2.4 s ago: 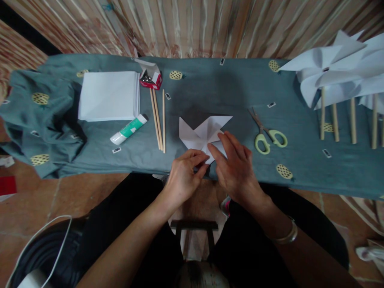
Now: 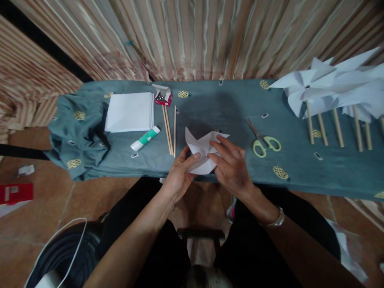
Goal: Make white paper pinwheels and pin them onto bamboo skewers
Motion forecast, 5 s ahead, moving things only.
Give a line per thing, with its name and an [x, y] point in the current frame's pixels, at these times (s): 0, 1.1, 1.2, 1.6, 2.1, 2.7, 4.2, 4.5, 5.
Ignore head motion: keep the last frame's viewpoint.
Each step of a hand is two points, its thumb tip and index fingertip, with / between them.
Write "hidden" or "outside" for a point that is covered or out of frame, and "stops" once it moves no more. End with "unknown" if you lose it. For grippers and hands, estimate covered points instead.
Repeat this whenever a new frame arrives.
white paper pinwheel: [205, 152] [193, 151] [190, 150] [186, 150] [191, 145] [190, 151] [189, 150] [191, 153] [193, 152]
left hand: [203, 154]/[200, 145] [194, 160]/[184, 147] [192, 159]/[181, 146] [188, 165]/[181, 143] [194, 167]/[186, 136] [194, 157]/[185, 137] [188, 154]/[185, 146] [190, 157]/[187, 141] [192, 155]/[190, 145]
right hand: [216, 160]/[206, 159] [208, 172]/[194, 156] [206, 172]/[191, 155] [203, 171]/[188, 154] [207, 166]/[192, 149] [206, 168]/[190, 155] [200, 153]/[205, 135] [189, 157]/[195, 140] [194, 154]/[197, 140]

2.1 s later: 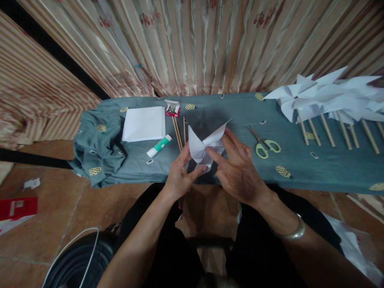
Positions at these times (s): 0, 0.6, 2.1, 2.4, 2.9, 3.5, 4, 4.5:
white paper pinwheel: [205, 148] [203, 153] [203, 152] [205, 155] [206, 154] [205, 155] [204, 157] [176, 141]
left hand: [209, 167]/[200, 141] [208, 158]/[198, 142] [203, 156]/[199, 149] [205, 158]/[200, 146] [206, 157]/[202, 148] [206, 157]/[202, 147] [203, 159]/[201, 153] [178, 142]/[172, 137]
right hand: [220, 166]/[206, 152] [219, 167]/[204, 157] [215, 154]/[216, 139] [205, 158]/[207, 144] [208, 156]/[209, 144] [205, 157]/[205, 147] [203, 158]/[204, 151] [221, 135]/[220, 133]

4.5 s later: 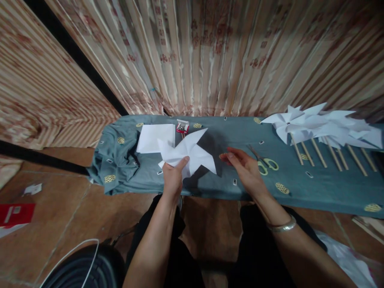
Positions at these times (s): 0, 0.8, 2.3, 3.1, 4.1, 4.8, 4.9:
white paper pinwheel: [188, 155] [202, 162] [190, 160] [193, 160] [194, 159] [200, 154] [200, 154]
left hand: [191, 156]/[184, 151] [202, 164]/[199, 159] [188, 161]/[186, 155] [191, 161]/[189, 154] [193, 160]/[191, 155] [201, 155]/[194, 149] [203, 155]/[195, 149]

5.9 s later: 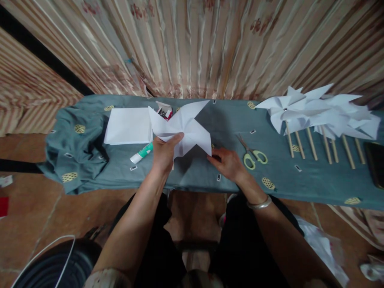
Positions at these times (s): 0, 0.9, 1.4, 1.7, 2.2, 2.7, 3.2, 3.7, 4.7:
white paper pinwheel: [183, 132] [187, 130] [192, 133] [195, 138] [198, 144] [200, 145] stops
metal thumbtack: hidden hidden [223, 149] [219, 151] [202, 150] stops
left hand: [185, 133]/[180, 128] [189, 131]/[184, 124] [193, 134]/[190, 129] [195, 139]/[192, 135] [197, 144]/[193, 139] [201, 147]/[197, 138] [203, 148]/[198, 141] stops
right hand: [209, 157]/[207, 158] [217, 157]/[211, 156] [226, 149]/[224, 148] [224, 151]/[221, 149] [205, 151]/[203, 152] [204, 151]/[202, 151] [204, 152]/[204, 149] stops

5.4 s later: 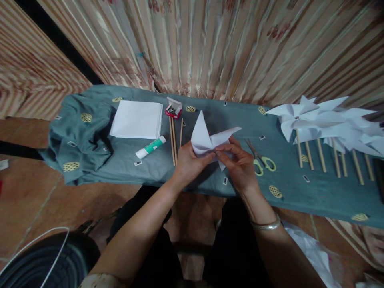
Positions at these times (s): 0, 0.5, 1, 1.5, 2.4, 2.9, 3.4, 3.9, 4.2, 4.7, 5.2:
white paper pinwheel: [214, 149] [212, 149] [213, 148] [213, 150] [211, 152] [210, 153] [213, 153] [213, 153] [214, 153] [213, 156] [214, 157]
left hand: [217, 153]/[211, 138] [215, 153]/[212, 143] [215, 151]/[211, 143] [214, 153]/[212, 147] [213, 154]/[211, 150] [215, 156]/[210, 151] [214, 152]/[210, 150] [216, 154]/[211, 147] [216, 155]/[211, 148] [216, 159]/[212, 153] [216, 162]/[212, 151]
right hand: [216, 153]/[216, 151] [215, 153]/[218, 149] [215, 151]/[227, 143] [214, 154]/[216, 149] [215, 156]/[217, 150] [213, 156]/[216, 152] [214, 155]/[215, 150] [215, 155]/[215, 151] stops

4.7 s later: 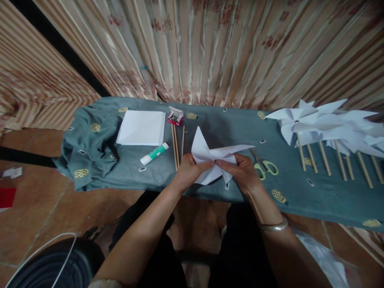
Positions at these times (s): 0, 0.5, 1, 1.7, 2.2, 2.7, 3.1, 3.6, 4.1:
white paper pinwheel: [214, 161] [215, 162] [228, 158] [227, 166] [228, 186] [234, 192] [238, 196] [235, 197] [230, 193]
bamboo skewer: [183, 145] [183, 145] [181, 152] [190, 139] [216, 164] [232, 174] [234, 178] [235, 178] [204, 206]
metal thumbtack: [214, 162] [216, 162] [228, 159] [229, 166] [221, 184] [223, 188] [225, 191] [228, 196] [225, 194]
left hand: [217, 164]/[213, 158] [216, 167]/[212, 156] [182, 139]/[184, 131] [195, 138]/[196, 134] [231, 164]/[223, 159] [243, 179]/[237, 177] [238, 189]/[234, 185] [237, 193]/[232, 184] [236, 191]/[225, 180]
right hand: [215, 163]/[215, 159] [216, 162]/[217, 159] [230, 161]/[229, 156] [228, 169]/[226, 165] [247, 190]/[242, 188] [254, 198]/[253, 189] [261, 206]/[256, 191] [254, 203]/[250, 189] [249, 193]/[246, 187]

